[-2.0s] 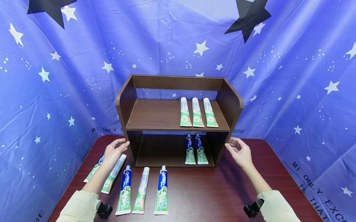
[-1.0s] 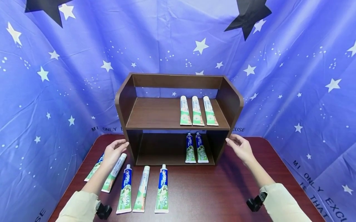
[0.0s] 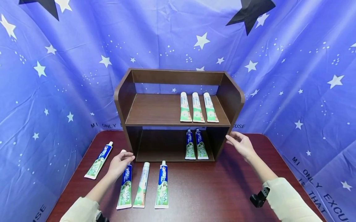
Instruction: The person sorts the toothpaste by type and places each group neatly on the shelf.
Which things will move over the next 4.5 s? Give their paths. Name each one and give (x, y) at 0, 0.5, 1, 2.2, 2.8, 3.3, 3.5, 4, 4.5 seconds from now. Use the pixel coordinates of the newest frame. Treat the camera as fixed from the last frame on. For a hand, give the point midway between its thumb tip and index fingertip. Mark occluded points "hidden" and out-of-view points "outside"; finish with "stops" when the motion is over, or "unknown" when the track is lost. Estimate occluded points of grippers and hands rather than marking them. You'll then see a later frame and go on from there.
left hand: (135, 157) (143, 164) (153, 170) (164, 179) (165, 183) (168, 183) stops

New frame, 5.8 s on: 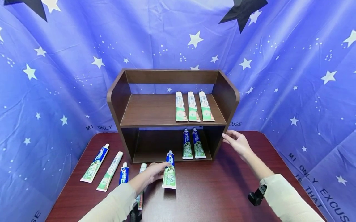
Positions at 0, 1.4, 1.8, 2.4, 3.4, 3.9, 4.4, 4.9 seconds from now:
blue and green toothpaste tube: (170, 170) (174, 144) stops
left hand: (173, 168) (178, 141) (178, 141) (177, 141) (172, 146) (164, 155) (150, 166) (143, 174)

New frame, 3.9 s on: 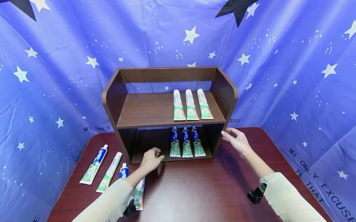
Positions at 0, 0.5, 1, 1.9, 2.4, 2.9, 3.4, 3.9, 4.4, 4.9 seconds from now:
white and green toothpaste tube: (141, 187) (141, 187) (141, 187) (141, 186) (142, 186) (143, 186) (146, 186) (142, 181) (140, 175) (139, 172)
left hand: (164, 155) (150, 166) (143, 174) (142, 182) (143, 185) (145, 186) (148, 185) (146, 179) (143, 173) (142, 169)

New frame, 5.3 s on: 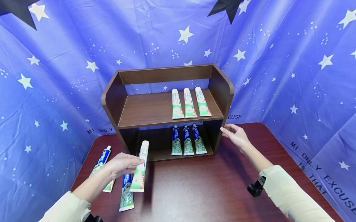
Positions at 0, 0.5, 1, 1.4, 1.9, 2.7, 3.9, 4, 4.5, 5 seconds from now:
white and green toothpaste tube: (141, 166) (145, 161) (146, 149) (151, 134) (156, 123) (161, 108) (163, 103) stops
left hand: (145, 163) (149, 158) (151, 145) (155, 130) (160, 119) (162, 104) (161, 98) stops

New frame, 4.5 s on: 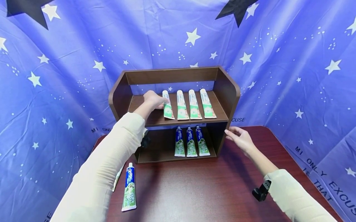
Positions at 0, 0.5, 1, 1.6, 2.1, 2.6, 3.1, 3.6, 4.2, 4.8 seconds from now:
left hand: (164, 99) (165, 100) (166, 101) (163, 105) (157, 112) (148, 130) (139, 155) (129, 171) (130, 182) (132, 184)

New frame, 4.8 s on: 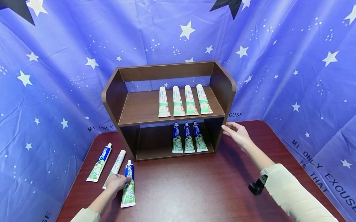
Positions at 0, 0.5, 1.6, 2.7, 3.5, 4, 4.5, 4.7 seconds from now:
blue and green toothpaste tube: (129, 184) (130, 183) (138, 185) (149, 177) (149, 168) (153, 158) (157, 151) (159, 148)
left hand: (130, 182) (133, 181) (140, 181) (151, 174) (151, 165) (154, 155) (160, 148) (163, 146)

